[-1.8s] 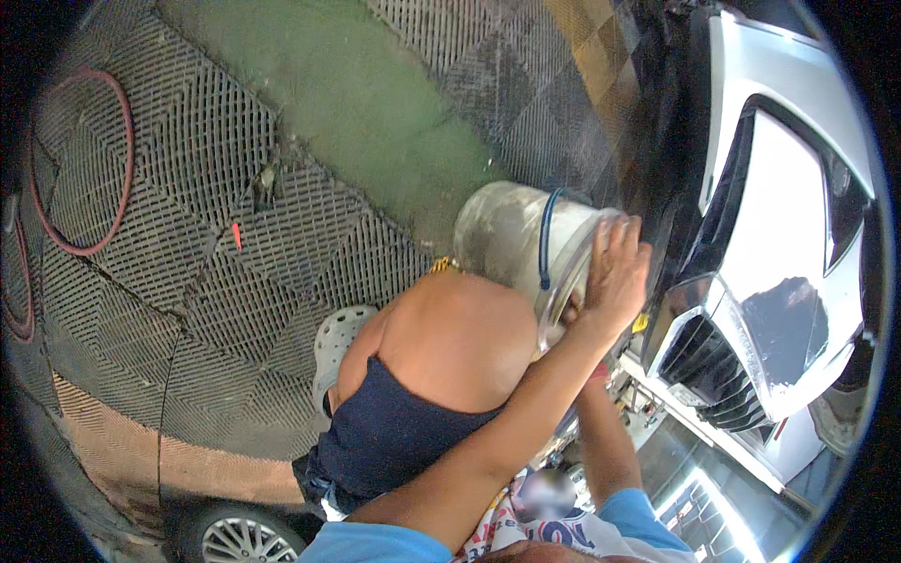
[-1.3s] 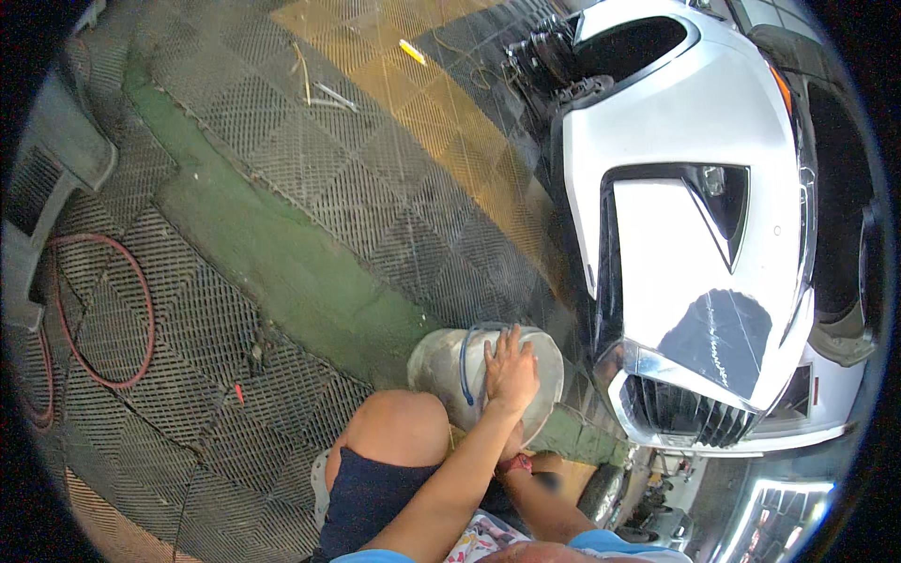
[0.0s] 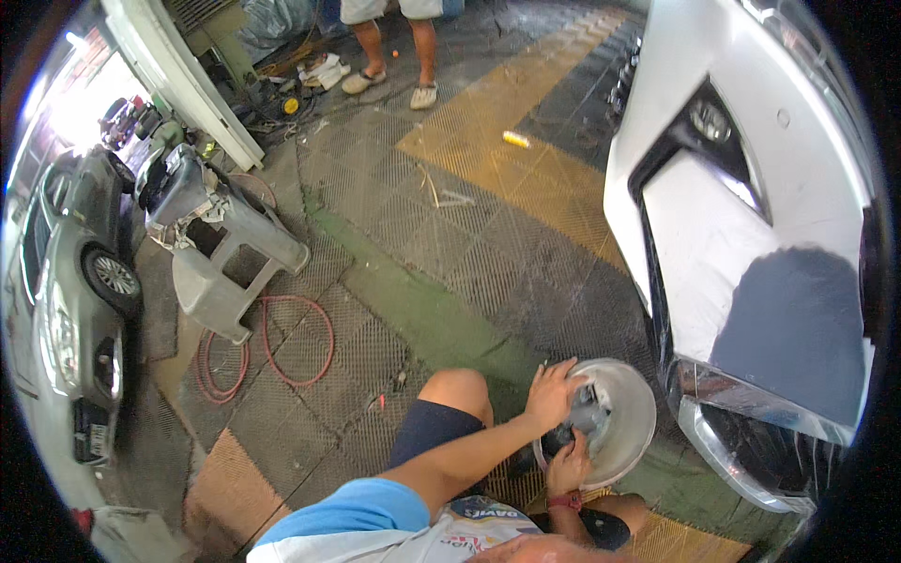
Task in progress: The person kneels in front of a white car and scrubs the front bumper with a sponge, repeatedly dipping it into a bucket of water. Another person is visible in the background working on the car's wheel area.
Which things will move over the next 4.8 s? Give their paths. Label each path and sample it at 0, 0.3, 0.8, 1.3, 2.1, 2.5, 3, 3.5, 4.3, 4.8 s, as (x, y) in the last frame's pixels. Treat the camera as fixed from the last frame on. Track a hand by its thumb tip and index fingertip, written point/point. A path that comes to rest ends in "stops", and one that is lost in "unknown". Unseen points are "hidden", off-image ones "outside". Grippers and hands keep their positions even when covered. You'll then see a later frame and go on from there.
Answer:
black sanding sponge pad: (563, 436) (552, 444) (526, 452) (226, 329) (275, 86) (271, 155) (328, 64) (442, 20) (645, 399) outside
left hand: (571, 391)/(586, 376) (570, 400)/(582, 380) (519, 461)/(515, 409) (207, 345)/(217, 326) (249, 99)/(270, 87) (253, 153)/(273, 154) (324, 63)/(337, 63) outside/(465, 41) unknown
right hand: (568, 446)/(576, 428) (556, 451)/(560, 434) (508, 463)/(526, 424) (602, 440)/(609, 421) (575, 141)/(578, 158) (607, 62)/(615, 75) (497, 507)/(518, 523) outside outside outside

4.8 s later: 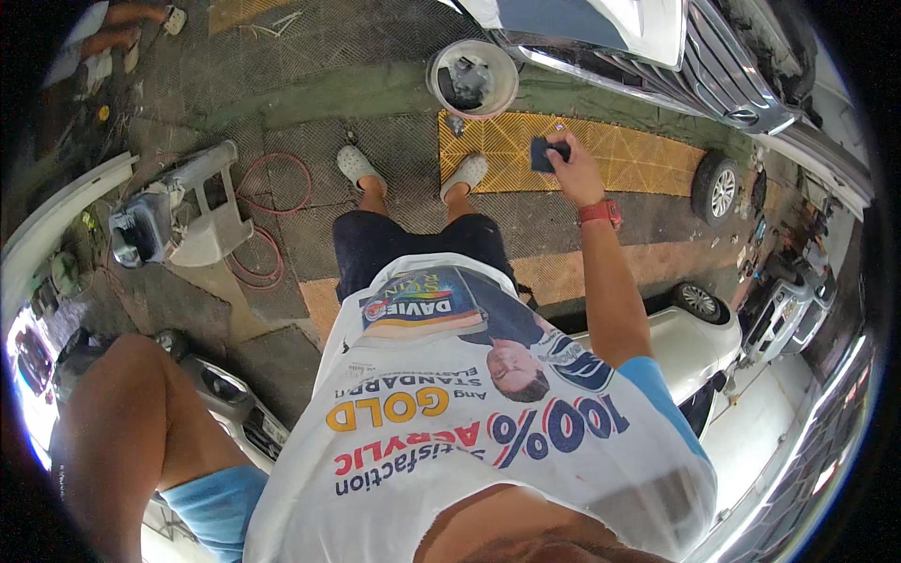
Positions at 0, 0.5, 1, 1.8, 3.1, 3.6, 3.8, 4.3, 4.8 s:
black sanding sponge pad: (546, 153) (566, 199) (524, 248) (489, 101) (465, 88) (465, 65) (484, 50) outside outside
right hand: (548, 157)/(557, 134) (566, 200)/(573, 190) (515, 243)/(518, 229) (481, 105)/(487, 99) (460, 75)/(458, 75) (466, 65)/(464, 65) (492, 46)/(477, 41) (585, 13)/outside (595, 10)/outside

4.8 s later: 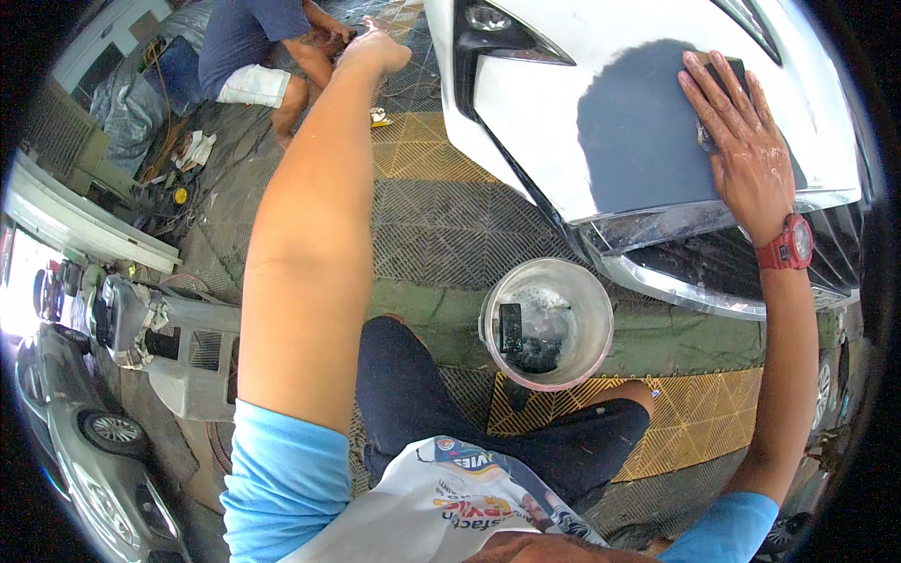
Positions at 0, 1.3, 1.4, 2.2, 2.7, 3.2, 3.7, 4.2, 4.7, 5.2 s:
black sanding sponge pad: (721, 84) (701, 121) (649, 129) (584, 154) (601, 93) (704, 97) (773, 167) (772, 172) (649, 124) (561, 322)
left hand: (397, 54)/(365, 18) (527, 315)/(524, 305) (527, 315)/(525, 305) (527, 318)/(526, 309) (519, 313)/(516, 308) (516, 313)/(514, 308) (519, 314)/(517, 308) (529, 312)/(525, 303) (527, 308)/(526, 303) (526, 327)/(525, 325)
right hand: (730, 141)/(680, 71) (683, 163)/(660, 101) (642, 169)/(613, 117) (595, 186)/(568, 148) (595, 143)/(573, 104) (711, 140)/(682, 83) (778, 200)/(766, 134) (775, 195)/(769, 132) (649, 162)/(618, 111) (565, 306)/(561, 307)

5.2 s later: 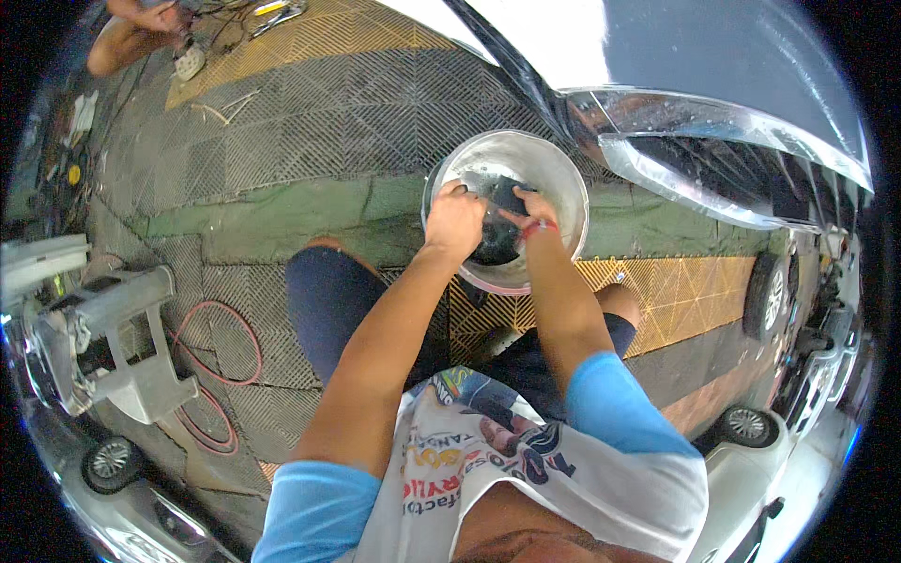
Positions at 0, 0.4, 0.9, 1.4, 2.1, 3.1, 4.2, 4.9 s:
black sanding sponge pad: (512, 201) (504, 200) (485, 198) (802, 61) hidden (615, 13) outside (764, 75)
left hand: (480, 215)/(477, 212) (468, 215)/(466, 215) (464, 207)/(465, 194) (466, 209)/(467, 204) (471, 211)/(470, 207) (468, 209)/(469, 204) (469, 209)/(462, 204) (468, 205)/(460, 202)
right hand: (515, 183)/(511, 184) (475, 214)/(472, 217) (500, 199)/(483, 186) unknown

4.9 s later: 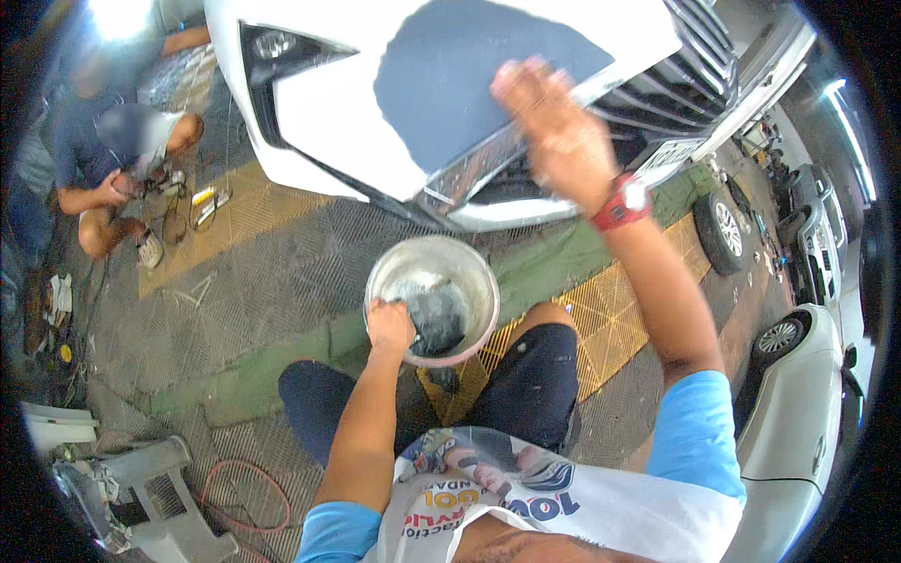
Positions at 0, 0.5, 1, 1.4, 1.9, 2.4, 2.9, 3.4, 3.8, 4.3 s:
black sanding sponge pad: (527, 89) (455, 209) (577, 49) (571, 39) (580, 45) (525, 25) (455, 4) (406, 129) (427, 168) (433, 157)
right hand: (552, 120)/(521, 74) (467, 235)/(443, 200) (583, 85)/(559, 39) (596, 87)/(562, 42) (590, 89)/(562, 43) (564, 77)/(528, 36) (482, 47)/(434, 20) (440, 143)/(393, 118) (457, 181)/(413, 155) (464, 186)/(425, 153)

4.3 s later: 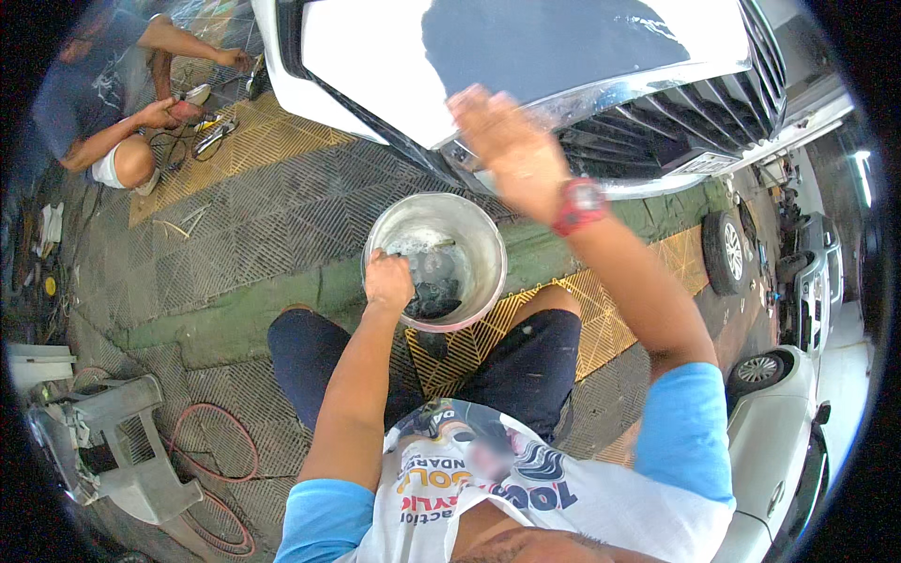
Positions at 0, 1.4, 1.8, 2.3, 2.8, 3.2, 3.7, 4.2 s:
black sanding sponge pad: (476, 110) (557, 50) (408, 131) (446, 73) (411, 233) (489, 124) (474, 117) (557, 69)
left hand: (404, 272)/(399, 271) (582, 68)/(554, 53) (434, 132)/(409, 131) (484, 89)/(453, 97) (407, 216)/(408, 218) (509, 126)/(492, 117) (494, 101)/(486, 100) (579, 64)/(569, 56)
right hand: (503, 147)/(469, 104) (443, 283)/(442, 275) (442, 282)/(440, 275) (448, 274)/(447, 259) (452, 269)/(457, 248) (433, 279)/(439, 264) (435, 277)/(442, 274) (436, 275)/(443, 272)

